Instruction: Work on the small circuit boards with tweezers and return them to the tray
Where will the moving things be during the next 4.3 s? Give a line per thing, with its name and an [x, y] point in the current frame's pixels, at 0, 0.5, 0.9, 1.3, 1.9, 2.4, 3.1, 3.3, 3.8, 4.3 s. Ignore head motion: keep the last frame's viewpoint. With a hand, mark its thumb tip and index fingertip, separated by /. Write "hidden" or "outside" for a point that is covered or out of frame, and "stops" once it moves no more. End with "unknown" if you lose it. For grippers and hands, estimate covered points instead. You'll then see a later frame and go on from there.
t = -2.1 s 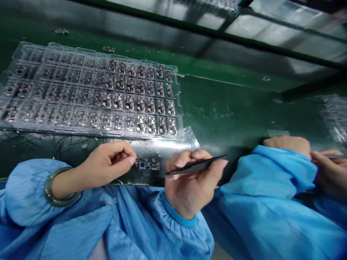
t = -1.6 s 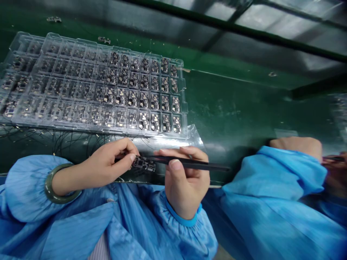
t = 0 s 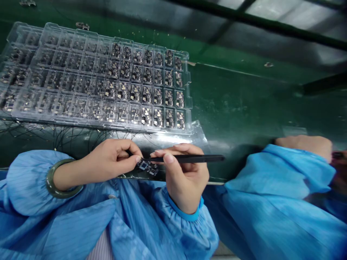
black tweezers: [185, 159] [191, 172] [199, 175] [166, 164] [164, 182] [162, 185] [158, 176] [158, 179] [160, 176] [130, 128]
small circuit board: [147, 167] [145, 166] [147, 166] [144, 157] [144, 160] [143, 162] [146, 165] [148, 167] [136, 160] [133, 112]
left hand: [140, 159]/[138, 163] [140, 159]/[137, 162] [140, 159]/[138, 162] [138, 151]/[135, 154] [135, 155]/[143, 157] [136, 159]/[140, 160] [138, 163]/[140, 164] [139, 165]/[141, 166] [124, 165]/[127, 150] [104, 136]/[105, 121]
right hand: [165, 154]/[177, 147] [159, 163]/[171, 157] [184, 164]/[183, 160] [148, 158]/[146, 160] [148, 165]/[145, 165] [149, 166]/[145, 165] [149, 171]/[147, 164] [152, 172]/[147, 169] [152, 159]/[146, 157] [134, 121]/[129, 114]

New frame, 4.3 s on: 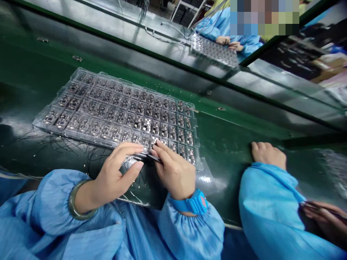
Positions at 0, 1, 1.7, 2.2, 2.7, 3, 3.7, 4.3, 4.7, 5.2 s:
black tweezers: [152, 157] [189, 204] [181, 208] [174, 207] [191, 207] [191, 205] [187, 211] [205, 213] [191, 207] [191, 205]
small circuit board: hidden hidden hidden [120, 158] [166, 190] [167, 189] [166, 189] [163, 227] [153, 219] [152, 219]
left hand: [139, 163]/[144, 151] [68, 102]/[68, 99] unknown
right hand: [156, 152]/[152, 145] [181, 194]/[177, 187] [173, 197]/[168, 191] [163, 196]/[159, 188] [176, 189]/[171, 188] [176, 186]/[170, 185] [174, 190]/[170, 187] [191, 199]/[189, 197] [172, 193]/[175, 193] [172, 192]/[175, 193]

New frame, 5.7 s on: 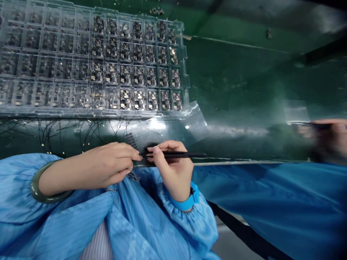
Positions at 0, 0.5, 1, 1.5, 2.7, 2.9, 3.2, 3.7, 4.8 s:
black tweezers: [173, 155] [173, 155] [188, 159] [185, 157] [182, 170] [181, 165] [180, 164] [164, 163] [163, 154]
small circuit board: [133, 176] [133, 177] [142, 170] [139, 159] [137, 157] [141, 160] [141, 160] [139, 150] [137, 144]
left hand: [130, 169]/[131, 174] [130, 169]/[131, 173] [131, 162]/[133, 167] [131, 151]/[131, 156] [131, 152]/[130, 157] [132, 152]/[132, 156] [131, 153]/[131, 158] [129, 144]/[129, 149] [125, 139]/[132, 131]
right hand: [154, 147]/[157, 146] [152, 149]/[156, 146] [178, 148]/[180, 148] [158, 145]/[164, 142] [155, 158]/[156, 154] [203, 160]/[170, 162] [204, 163]/[170, 156] [150, 150]/[150, 146] [144, 145]/[145, 142]

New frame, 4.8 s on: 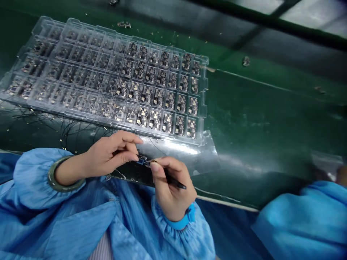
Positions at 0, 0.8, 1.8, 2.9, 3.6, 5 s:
black tweezers: [168, 178] [171, 170] [142, 145] [187, 174] [180, 180] [179, 179]
small circuit board: [144, 161] [147, 154] [129, 113] stops
left hand: [135, 154]/[142, 148] [137, 147]/[139, 146] [118, 135]/[124, 140] [133, 154]/[139, 147] [139, 175]/[142, 168] [140, 172]/[141, 167]
right hand: [151, 164]/[153, 162] [154, 158]/[154, 153] [140, 137]/[135, 121] [166, 158]/[172, 158] [160, 167]/[164, 166] [159, 168]/[162, 163]

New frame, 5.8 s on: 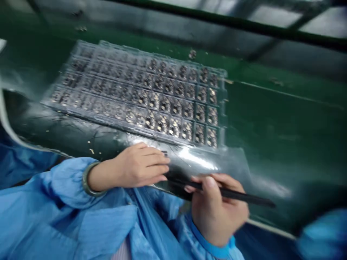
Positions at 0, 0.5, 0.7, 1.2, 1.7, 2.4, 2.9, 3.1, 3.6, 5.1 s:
black tweezers: [225, 193] [213, 181] [217, 183] [218, 187] [220, 189] [193, 186] [183, 183] [181, 183] [187, 186] [181, 185]
small circuit board: hidden hidden hidden [68, 97] [65, 96] [176, 174] [162, 170] [160, 169] [165, 166] [162, 163]
left hand: [162, 176]/[167, 171] [70, 80]/[73, 77] [67, 80]/[66, 81] [74, 98]/[72, 95] [67, 92]/[68, 98] [165, 175]/[175, 173] [165, 159]/[163, 160] [161, 153]/[158, 160] [158, 153]/[160, 155] [157, 154]/[152, 157]
right hand: [202, 174]/[208, 174] [193, 166]/[204, 163] [194, 167]/[204, 165] [193, 169]/[200, 167] [197, 172]/[203, 169] [177, 172]/[167, 172] [166, 169]/[159, 174] [164, 168]/[158, 173] [170, 167]/[165, 172] [166, 169]/[165, 172]

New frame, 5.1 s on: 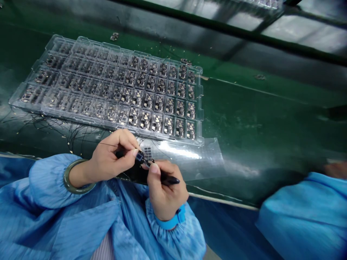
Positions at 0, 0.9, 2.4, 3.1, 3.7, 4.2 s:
black tweezers: [163, 178] [167, 180] [193, 166] [194, 165] [193, 169] [192, 173]
left hand: [138, 151]/[133, 153] [140, 147]/[137, 152] [143, 152]/[138, 156] stops
right hand: [149, 164]/[147, 167] [152, 164]/[152, 169] [169, 153]/[179, 154] [168, 152]/[178, 153] [163, 155]/[173, 155] [162, 157]/[169, 157]

